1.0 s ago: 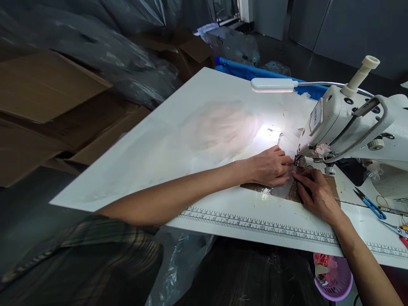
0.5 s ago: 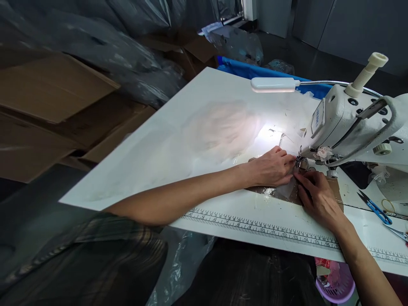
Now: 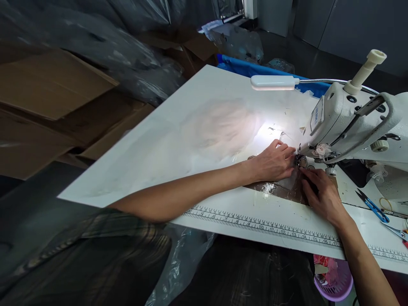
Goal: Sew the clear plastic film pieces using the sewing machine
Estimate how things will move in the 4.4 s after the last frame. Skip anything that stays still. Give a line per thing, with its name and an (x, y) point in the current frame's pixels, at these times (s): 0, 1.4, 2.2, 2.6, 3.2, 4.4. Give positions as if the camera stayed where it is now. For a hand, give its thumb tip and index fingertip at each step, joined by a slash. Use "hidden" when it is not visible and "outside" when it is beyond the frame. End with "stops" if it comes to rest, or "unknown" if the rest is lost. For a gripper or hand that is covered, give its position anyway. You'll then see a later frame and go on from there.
sheer clear film piece: (292, 173) (288, 176) (288, 180) (292, 176) (291, 177) (291, 160)
left hand: (293, 168)/(289, 160) (286, 176)/(285, 180) (288, 178)/(288, 181) (288, 181)/(286, 183) (287, 186)/(280, 187) (285, 188)/(288, 177)
right hand: (304, 181)/(297, 168) (292, 184)/(290, 182) (295, 190)/(284, 184) (305, 181)/(294, 170) (304, 181)/(293, 171) (301, 179)/(293, 169)

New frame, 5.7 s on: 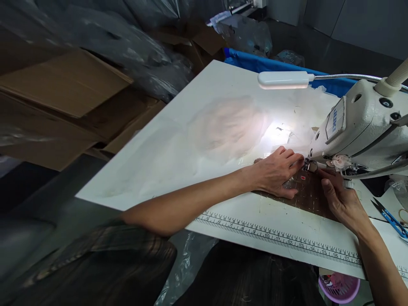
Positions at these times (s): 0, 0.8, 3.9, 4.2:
sheer clear film piece: (300, 166) (302, 155) hidden hidden
left hand: (298, 192)/(301, 165) (302, 172)/(309, 154) (271, 181)/(268, 182) (261, 148)/(261, 145)
right hand: (322, 179)/(315, 172) (317, 186)/(313, 173) unknown

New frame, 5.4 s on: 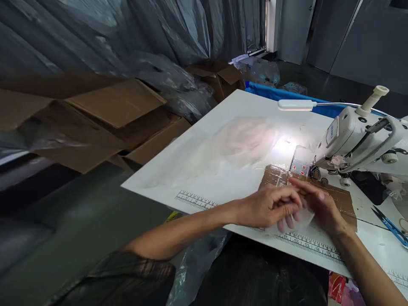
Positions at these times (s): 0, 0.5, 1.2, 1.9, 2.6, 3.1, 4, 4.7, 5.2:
sheer clear film piece: (293, 217) (284, 185) (297, 188) (293, 189) (292, 194) (292, 183) (299, 187) stops
left hand: (298, 208)/(298, 209) (270, 163)/(275, 160) (288, 210)/(292, 196) (294, 184)/(293, 186) (296, 184)/(294, 187) (303, 171)/(303, 170) (299, 180)/(294, 183) (299, 193)/(299, 195) (302, 189)/(301, 190)
right hand: (312, 195)/(290, 180) (299, 195)/(303, 192) (311, 183)/(308, 179) (313, 183)/(306, 184) (299, 192)/(302, 204) (308, 190)/(300, 185) (314, 202)/(301, 201) (313, 193)/(301, 183) (314, 208)/(300, 197)

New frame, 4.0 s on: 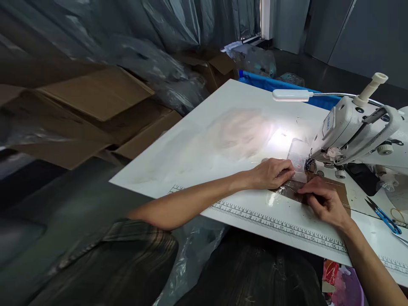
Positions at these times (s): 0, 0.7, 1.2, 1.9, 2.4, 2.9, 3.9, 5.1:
left hand: (294, 173)/(289, 176) (294, 187)/(295, 188) (298, 182)/(296, 183) (296, 191)/(294, 190) (295, 191)/(297, 192) (295, 193)/(296, 192) (295, 193)/(299, 179) (300, 175)/(300, 166)
right hand: (309, 194)/(296, 194) (309, 186)/(297, 177) (309, 200)/(295, 190) (313, 191)/(299, 180) (311, 192)/(299, 178) (313, 194)/(299, 184) (310, 197)/(296, 190) (310, 188)/(299, 180)

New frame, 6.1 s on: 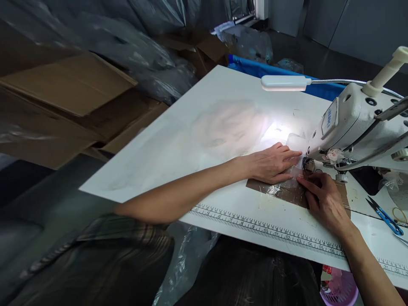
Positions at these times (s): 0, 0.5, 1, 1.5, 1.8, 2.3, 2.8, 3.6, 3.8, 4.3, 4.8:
sheer clear film piece: (295, 172) (296, 172) (295, 172) (295, 172) (296, 172) (296, 171) (297, 172) (298, 170) (299, 168) (297, 160) (299, 155)
left hand: (293, 176)/(296, 164) (297, 178)/(298, 164) (297, 173)/(303, 165) (296, 175)/(302, 164) (296, 175)/(303, 164) (297, 175)/(302, 164) (291, 183)/(295, 185) (288, 187)/(291, 186) (287, 187)/(292, 186) (288, 186)/(294, 179) (293, 185)/(296, 172)
right hand: (308, 188)/(296, 179) (307, 188)/(296, 179) (309, 187)/(296, 178) (308, 188)/(296, 177) (308, 187)/(296, 178) (309, 187)/(296, 178) (310, 186)/(297, 177) (310, 187)/(297, 177) (309, 186)/(297, 175) (307, 182)/(299, 169) (307, 182)/(300, 170)

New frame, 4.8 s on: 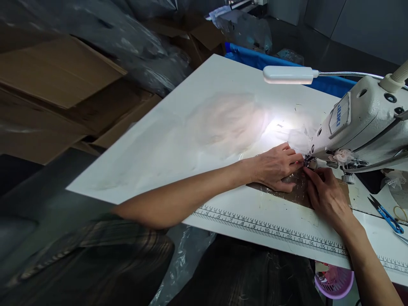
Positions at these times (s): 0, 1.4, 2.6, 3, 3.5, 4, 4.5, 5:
sheer clear film piece: (301, 153) (295, 158) (295, 181) (292, 180) (289, 179) (290, 180) (280, 175) (277, 175)
blue thread snips: (386, 216) (386, 216) (329, 194) (326, 194) (310, 179) (314, 177) (305, 185) (295, 174)
left hand: (295, 184)/(298, 170) (298, 186)/(289, 162) (296, 183)/(302, 159) (289, 172)/(299, 169) (283, 179)/(292, 166) (293, 173)/(292, 167) (284, 154)/(276, 164) (286, 153)/(282, 158)
right hand: (309, 181)/(302, 168) (348, 199)/(343, 187) (319, 190)/(311, 179) (316, 191)/(308, 183) (311, 169)/(297, 180) (309, 184)/(300, 174) (306, 162)/(289, 178) (293, 152)/(287, 169)

